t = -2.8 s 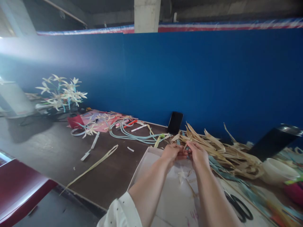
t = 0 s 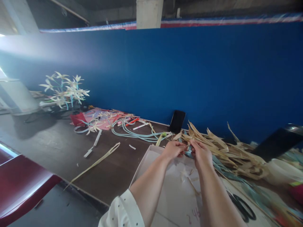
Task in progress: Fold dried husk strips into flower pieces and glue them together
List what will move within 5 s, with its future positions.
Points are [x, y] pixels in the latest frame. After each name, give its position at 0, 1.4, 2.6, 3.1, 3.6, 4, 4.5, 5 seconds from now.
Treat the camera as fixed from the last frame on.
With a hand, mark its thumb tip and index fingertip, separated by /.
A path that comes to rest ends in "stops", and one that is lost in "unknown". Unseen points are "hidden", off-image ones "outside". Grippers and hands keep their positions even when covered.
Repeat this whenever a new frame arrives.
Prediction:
left hand: [187, 146]/[187, 147] [188, 147]/[187, 147] [183, 148]/[186, 145] [185, 146]/[183, 147] stops

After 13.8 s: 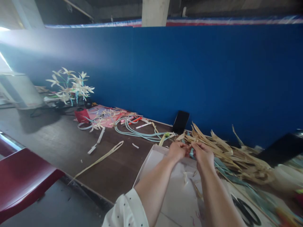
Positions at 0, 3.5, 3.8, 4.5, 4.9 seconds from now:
folded dried husk flower piece: [190, 146] [188, 143] [186, 140] [181, 136] [183, 137]
yellow hot glue gun: hidden hidden [232, 151] [207, 146] [203, 149]
left hand: [189, 147]/[191, 149] [190, 146]/[191, 148] [189, 142]/[189, 144] [181, 136]/[180, 136] [185, 137]/[183, 137]

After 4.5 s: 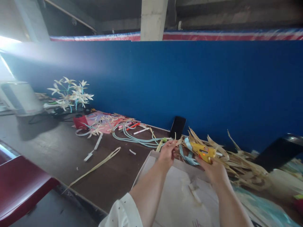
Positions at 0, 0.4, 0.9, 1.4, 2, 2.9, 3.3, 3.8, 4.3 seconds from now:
yellow hot glue gun: [203, 151] [199, 155] [204, 153] [217, 151] [202, 151] stops
right hand: [196, 157]/[199, 160] [196, 160]/[198, 160] [202, 157]/[206, 163] [207, 154]/[208, 157] [195, 157]/[196, 158] [193, 157]/[193, 157] [192, 158]/[194, 162] stops

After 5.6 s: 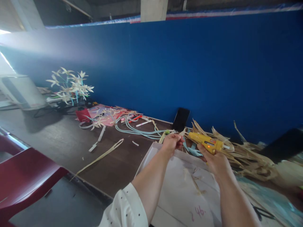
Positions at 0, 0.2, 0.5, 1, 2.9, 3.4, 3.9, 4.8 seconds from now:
folded dried husk flower piece: [182, 134] [182, 134] [182, 134] [182, 134] [184, 135] [183, 135] [183, 135] [189, 137]
yellow hot glue gun: [206, 143] [207, 142] [208, 142] [209, 142] hidden hidden [301, 208] [301, 208]
left hand: [181, 136]/[182, 138] [182, 137]/[183, 139] [182, 137]/[184, 139] [183, 137]/[184, 139] [185, 140]/[184, 141] [185, 139]/[185, 141] [186, 139]/[185, 142] [188, 141]/[186, 144]

